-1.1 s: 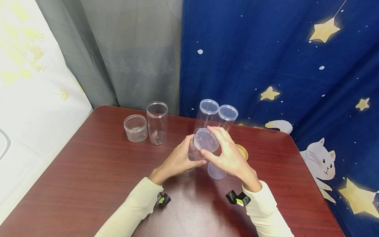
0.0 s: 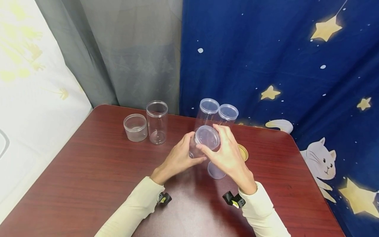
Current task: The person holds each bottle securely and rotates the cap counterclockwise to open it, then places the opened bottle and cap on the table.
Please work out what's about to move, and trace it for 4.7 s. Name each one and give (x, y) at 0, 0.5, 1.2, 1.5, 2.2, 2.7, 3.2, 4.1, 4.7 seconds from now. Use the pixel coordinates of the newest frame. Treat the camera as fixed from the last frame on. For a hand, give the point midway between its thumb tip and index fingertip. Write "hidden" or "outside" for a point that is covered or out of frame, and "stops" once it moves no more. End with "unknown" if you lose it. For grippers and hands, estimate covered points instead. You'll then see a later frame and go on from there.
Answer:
tall clear plastic jar: (200, 148) (200, 149) (200, 149) (199, 150) (198, 148) (196, 147) (190, 144) (179, 142) (170, 142)
clear round plastic lid: (207, 137) (207, 138) (207, 139) (206, 139) (207, 138) (209, 137) (214, 141) (223, 147) (229, 156)
left hand: (197, 146) (197, 147) (198, 148) (197, 148) (196, 147) (194, 146) (188, 143) (176, 141) (168, 141)
right hand: (202, 136) (201, 137) (200, 138) (200, 139) (200, 138) (203, 138) (208, 139) (218, 144) (223, 154)

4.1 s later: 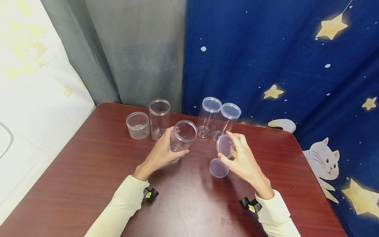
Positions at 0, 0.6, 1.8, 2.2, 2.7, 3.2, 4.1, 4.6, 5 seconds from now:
tall clear plastic jar: (181, 141) (173, 141) (158, 141) (152, 140) (144, 139) (142, 139) stops
clear round plastic lid: (226, 146) (231, 155) (235, 160) (236, 163) (236, 163) (237, 164) (234, 173) stops
left hand: (179, 140) (170, 139) (157, 139) (150, 138) (141, 136) (139, 136) (130, 130) (136, 124) (171, 131)
right hand: (220, 143) (225, 153) (228, 158) (229, 161) (230, 163) (232, 165) (232, 174) stops

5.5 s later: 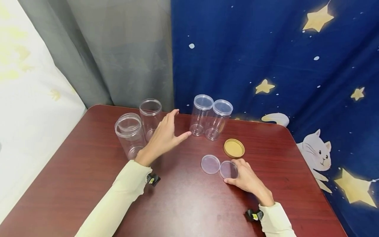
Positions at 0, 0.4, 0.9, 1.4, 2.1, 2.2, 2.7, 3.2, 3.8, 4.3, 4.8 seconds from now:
tall clear plastic jar with lid: (200, 115) (200, 115) (200, 115) (201, 115) (195, 115) (195, 115) (191, 119) (188, 127) (184, 131) stops
left hand: (181, 121) (187, 120) (192, 117) (195, 115) (190, 115) (189, 116) (185, 121) (182, 128) (179, 133) stops

